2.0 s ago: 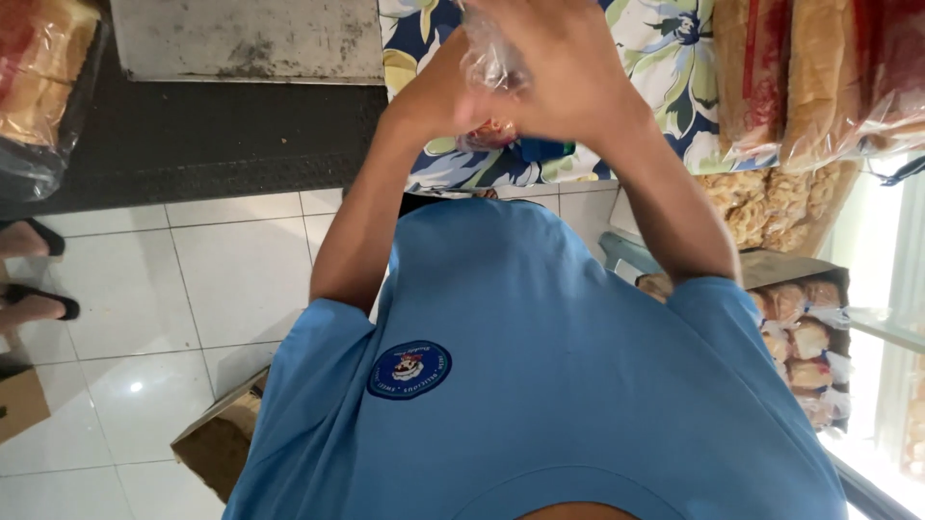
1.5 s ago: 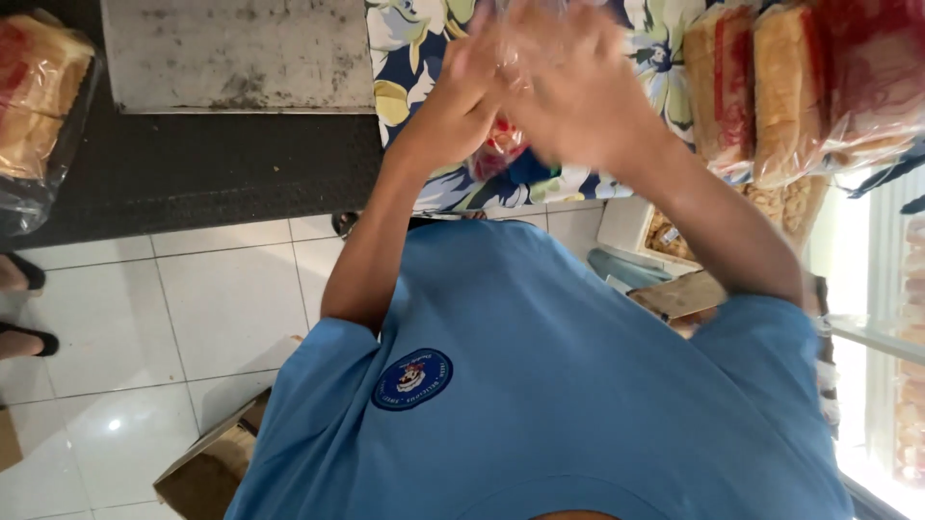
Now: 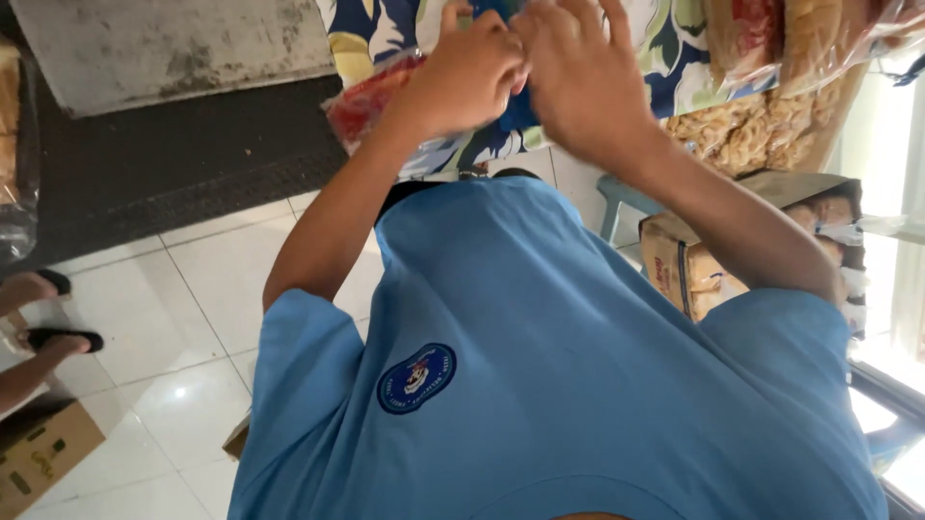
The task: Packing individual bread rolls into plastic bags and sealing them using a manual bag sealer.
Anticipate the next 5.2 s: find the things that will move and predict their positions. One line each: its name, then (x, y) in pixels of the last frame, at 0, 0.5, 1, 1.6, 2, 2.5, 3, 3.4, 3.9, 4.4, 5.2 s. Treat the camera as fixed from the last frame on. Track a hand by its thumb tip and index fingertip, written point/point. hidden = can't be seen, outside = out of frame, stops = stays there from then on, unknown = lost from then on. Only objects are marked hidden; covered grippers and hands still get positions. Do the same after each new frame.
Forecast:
bread loaf in red-printed plastic bag: (379, 101) (388, 103) (424, 121) (375, 112) (395, 122) (680, 65) (720, 26) (675, 13) stops
left hand: (515, 73)/(507, 90) (518, 78)/(519, 71) (529, 75)/(519, 90) (486, 63)/(481, 46) (420, 143)/(417, 157) outside outside (381, 132)/(396, 134) (222, 174)/(224, 130) (273, 284)/(270, 280) (102, 179)/(122, 183)
right hand: (540, 62)/(528, 35) (542, 76)/(566, 86) (546, 69)/(563, 88) (515, 54)/(519, 60) (657, 116)/(649, 96) (720, 169)/(671, 143) (664, 132)/(714, 129) (587, 79)/(641, 13) (517, 139)/(507, 108) (539, 129)/(531, 108) (124, 206)/(116, 206)

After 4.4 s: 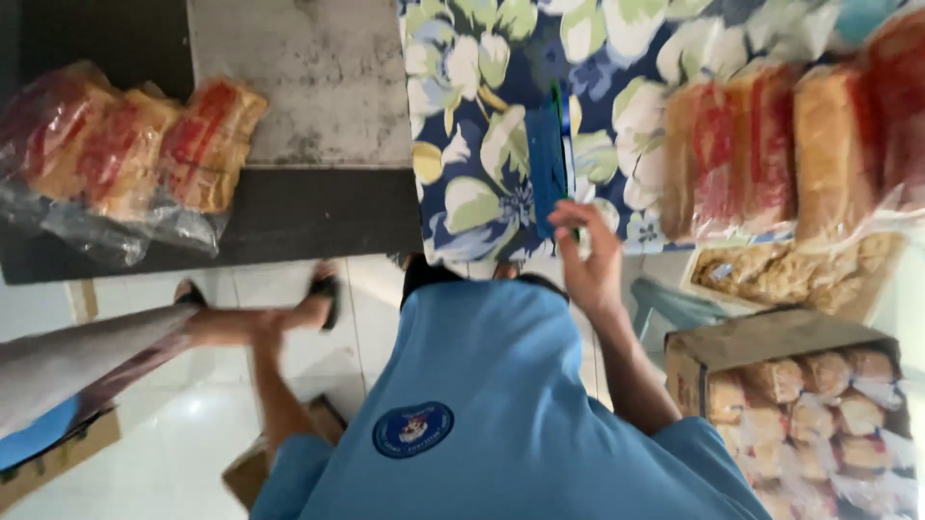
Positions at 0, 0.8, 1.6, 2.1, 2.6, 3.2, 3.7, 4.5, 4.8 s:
bread loaf in red-printed plastic bag: (211, 147) (206, 150) (109, 216) (136, 215) (143, 219) (200, 261) (238, 272) (295, 273) (308, 278)
left hand: (315, 316)/(312, 312) (209, 205)/(223, 210) (164, 223)/(163, 240) (165, 208)/(161, 230) (147, 201)/(140, 226) (174, 247)/(167, 247) (186, 252)/(169, 240) (276, 265)/(273, 241) (306, 253)/(305, 240)
right hand: (561, 230)/(556, 213) (228, 233)/(221, 232) (173, 216)/(120, 179) (170, 201)/(153, 187) (191, 200)/(186, 191) (250, 195)/(240, 198) (272, 219)/(317, 203) (310, 206)/(313, 211) (294, 218)/(304, 224)

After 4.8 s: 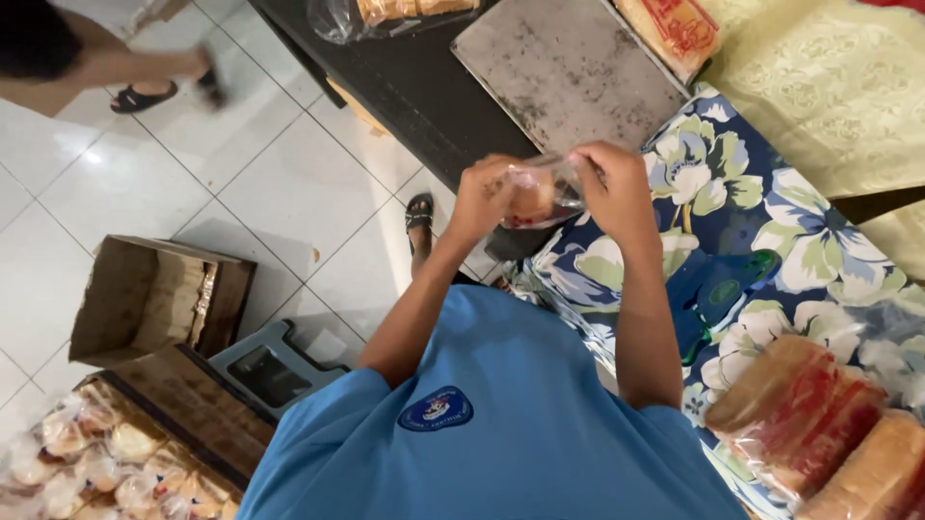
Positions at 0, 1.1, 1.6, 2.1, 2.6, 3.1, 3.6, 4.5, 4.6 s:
bread loaf in red-printed plastic bag: (538, 194) (518, 183) (528, 167) (531, 174) (527, 194) (526, 211) (550, 185) (536, 226) (526, 245)
left hand: (523, 174)/(534, 166) (524, 169)/(528, 149) (546, 169)/(540, 115) (557, 159)/(566, 145) (553, 178)/(538, 177) (553, 184)/(537, 188) (550, 158)/(555, 156) (544, 210)/(541, 206) (522, 218)/(527, 215)
right hand: (576, 148)/(567, 159) (552, 147)/(545, 150) (546, 128)/(538, 119) (530, 129)/(522, 128) (524, 143)/(515, 141) (514, 168)/(529, 124) (558, 128)/(551, 122) (552, 208)/(545, 180) (529, 217)/(518, 182)

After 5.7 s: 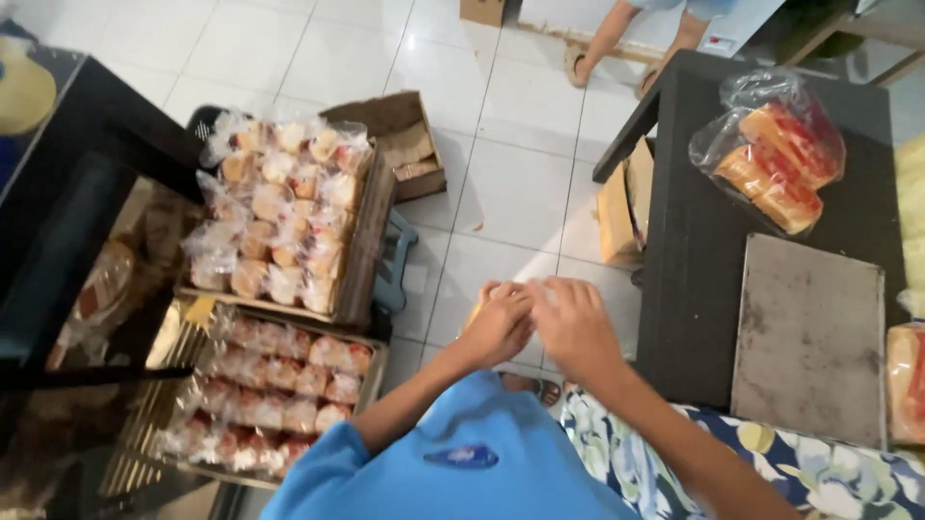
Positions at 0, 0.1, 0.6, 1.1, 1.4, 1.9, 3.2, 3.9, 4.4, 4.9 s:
bread loaf in red-printed plastic bag: (499, 318) (498, 339) (502, 344) (506, 349) (522, 329) (743, 410) (772, 491) (750, 446) outside outside
left hand: (530, 320)/(530, 327) (511, 322)/(513, 337) (495, 341)/(497, 331) (520, 334)/(527, 333) (574, 310)/(571, 318) (737, 455)/(743, 454) outside outside outside outside
right hand: (534, 312)/(531, 294) (518, 326)/(498, 300) (502, 330)/(513, 334) (524, 342)/(506, 316) (583, 315)/(592, 323) (738, 460)/(727, 467) outside outside outside outside

